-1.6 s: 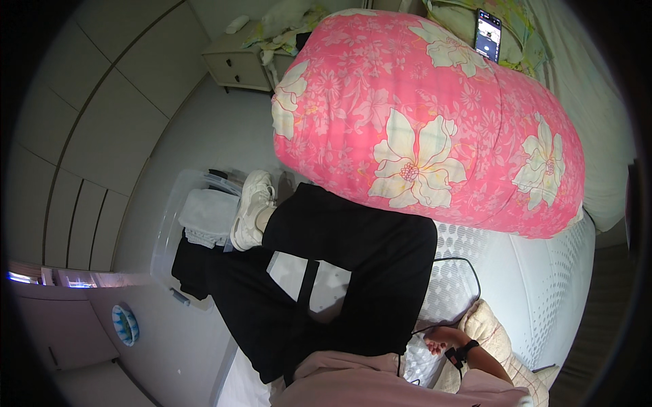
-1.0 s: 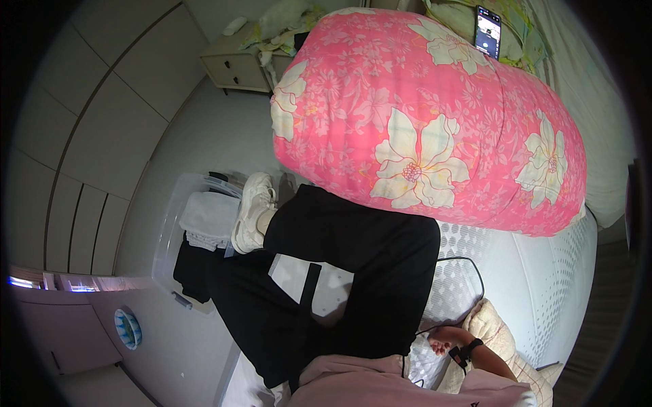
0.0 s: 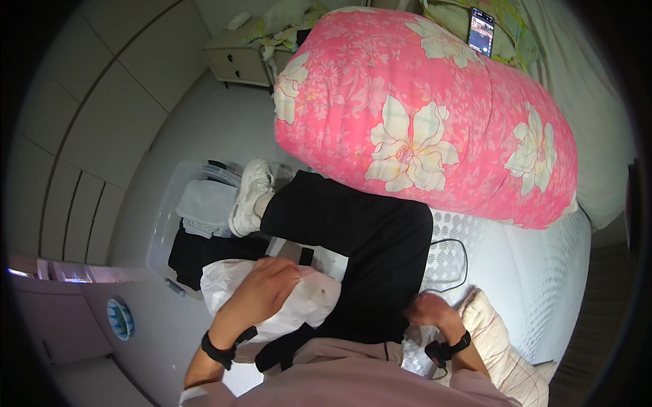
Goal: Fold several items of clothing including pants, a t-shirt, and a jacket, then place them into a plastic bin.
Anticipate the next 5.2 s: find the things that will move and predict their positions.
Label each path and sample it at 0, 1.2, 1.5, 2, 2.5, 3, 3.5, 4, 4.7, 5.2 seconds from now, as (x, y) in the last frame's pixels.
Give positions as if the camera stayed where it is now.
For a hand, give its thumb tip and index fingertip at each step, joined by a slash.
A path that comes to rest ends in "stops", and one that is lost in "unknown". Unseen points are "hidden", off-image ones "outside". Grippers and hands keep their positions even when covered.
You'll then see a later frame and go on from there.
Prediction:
white jacket with black lettering: (280, 300) (260, 305) (268, 305) (284, 313) (263, 305) (246, 292) (216, 258) (297, 205) (344, 231) (129, 295)
left hand: (296, 282)/(295, 276) (61, 228)/(81, 245) (114, 255)/(138, 266) (177, 176)/(192, 189) (313, 272)/(321, 282) (356, 334)/(355, 333) (421, 373)/(420, 363) (187, 347)/(180, 345) (249, 242)/(252, 237) (100, 334)/(92, 317)
right hand: (405, 314)/(412, 315) (298, 313)/(286, 283) (287, 296)/(296, 289) (329, 300)/(331, 297) (314, 297)/(328, 294) (246, 251)/(259, 261) (232, 187)/(223, 193) (377, 140)/(358, 134) (488, 146)/(454, 126) (246, 69)/(242, 56)

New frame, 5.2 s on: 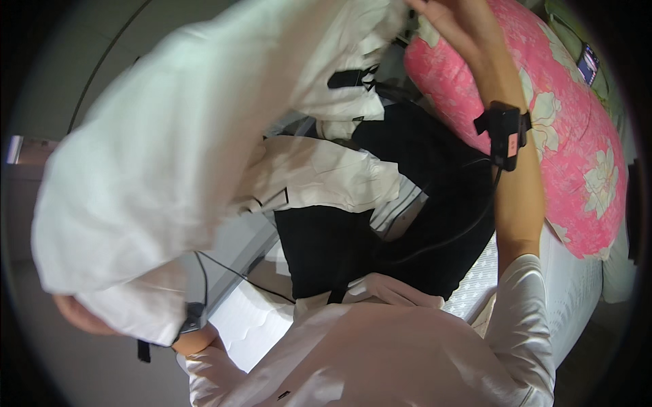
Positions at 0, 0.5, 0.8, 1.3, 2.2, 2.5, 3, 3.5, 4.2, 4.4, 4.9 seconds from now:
white jacket with black lettering: (194, 142) (167, 174) (156, 153) (151, 160) (316, 134) (427, 199) (364, 223) (337, 221) (340, 201) (345, 207) (373, 203)
left hand: (112, 206)/(107, 180) (36, 176)/(34, 127) (92, 203)/(81, 148) (75, 181)/(70, 148) (74, 216)/(63, 195) (170, 226)/(171, 212) (218, 264)/(226, 258) (216, 285)/(218, 283) (226, 270)/(243, 268) (240, 274)/(238, 269) (343, 294)/(354, 270)
right hand: outside (284, 241)/(277, 259) (314, 123)/(284, 132) unknown

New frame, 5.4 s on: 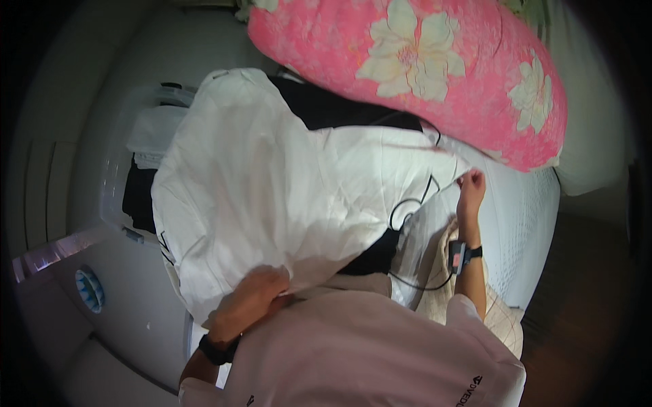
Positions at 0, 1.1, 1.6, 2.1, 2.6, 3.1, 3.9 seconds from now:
white jacket with black lettering: (280, 193) (273, 191) (248, 193) (254, 199) (257, 197) (257, 196) (251, 197)
left hand: (287, 293)/(286, 283) (335, 301)/(341, 266) (336, 305)/(353, 270) (228, 208)/(220, 184) (193, 177)/(176, 165) (192, 167)/(181, 153) (183, 161)/(187, 173)
right hand: (467, 171)/(463, 173) (476, 155)/(462, 145) (306, 197)/(295, 174) (322, 197)/(322, 159) (326, 187)/(336, 149) (318, 197)/(316, 165) (314, 201)/(310, 179)

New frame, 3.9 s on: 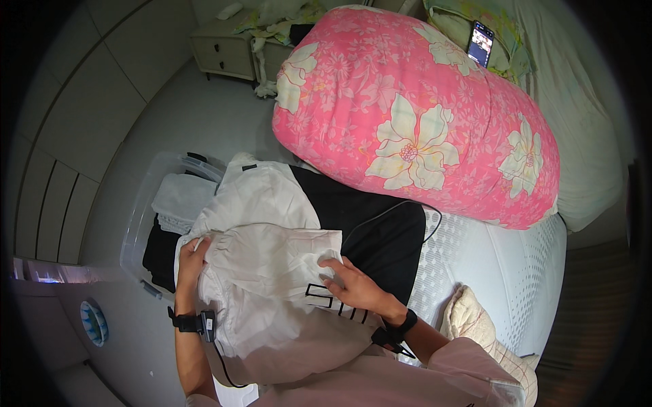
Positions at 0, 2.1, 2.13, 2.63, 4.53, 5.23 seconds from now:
white jacket with black lettering: (270, 275) (260, 276) (260, 276) (261, 282) (258, 281) (260, 291)
left hand: (208, 235)/(211, 247) (179, 272)/(180, 278) (180, 273)/(181, 278) (182, 277)/(185, 286) (260, 324)/(256, 304) (186, 319)/(192, 316)
right hand: (328, 280)/(323, 261) (351, 317)/(331, 296) (354, 317)/(335, 296) (334, 300)/(329, 287) (314, 231)/(322, 230) (321, 224)/(325, 223)

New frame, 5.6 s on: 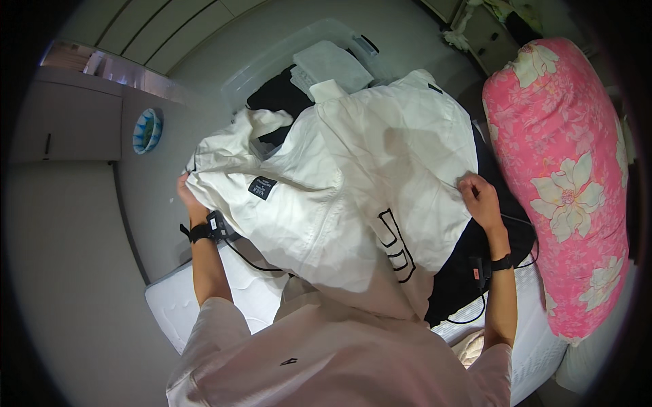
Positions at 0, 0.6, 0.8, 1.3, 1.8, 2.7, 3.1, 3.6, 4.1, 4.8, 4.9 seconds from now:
white jacket with black lettering: (357, 193) (354, 194) (364, 195) (361, 198) (364, 200) (358, 213) (344, 248) (359, 231) (345, 306) (357, 205) (365, 188)
left hand: (185, 172)/(195, 163) (315, 226)/(326, 207) (305, 236)/(315, 218) (244, 228)/(240, 216) (258, 272)/(255, 254) (220, 244)/(230, 231) (190, 280)/(190, 255) (247, 298)/(254, 277) (188, 346)/(186, 340) (231, 152)/(241, 155) (258, 142)/(267, 147)
right hand: (463, 177)/(464, 180) (460, 182)/(461, 183) (457, 181)/(459, 182) (458, 140)/(461, 151) (450, 183)/(447, 180) (425, 288)/(413, 272) (476, 287)/(483, 263) (441, 308)/(435, 291) (495, 356)/(488, 349) (491, 170)/(485, 170) (473, 161)/(473, 164)

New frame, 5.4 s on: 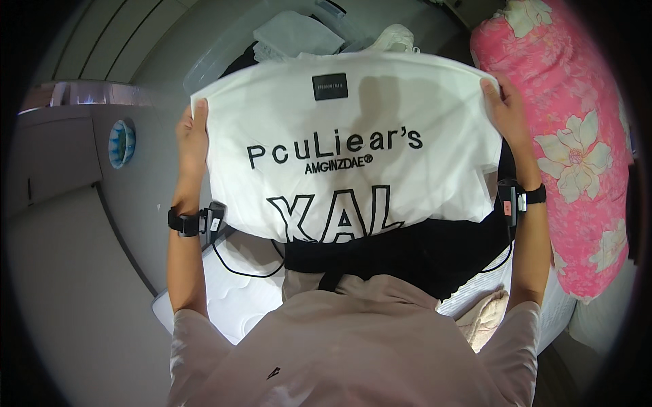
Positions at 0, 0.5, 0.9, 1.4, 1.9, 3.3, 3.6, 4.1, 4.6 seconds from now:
white jacket with black lettering: (348, 148) (359, 151) (359, 152) (358, 158) (365, 162) (376, 235) (353, 241) (399, 183) (349, 178)
left hand: (206, 99)/(217, 101) (251, 154)/(261, 157) (238, 200)/(248, 196) (223, 229)/(235, 222) (239, 219)/(249, 214) (178, 267)/(174, 194) (121, 273)/(90, 201) (270, 244)/(256, 207) (270, 240)/(276, 226)
right hand: (479, 78)/(478, 72) (475, 114)/(483, 114) (467, 199)/(473, 181) (501, 216)/(494, 206) (494, 201)/(487, 200) (583, 221)/(579, 206) (620, 212)/(622, 192) (536, 249)/(528, 231) (306, 250)/(304, 195)

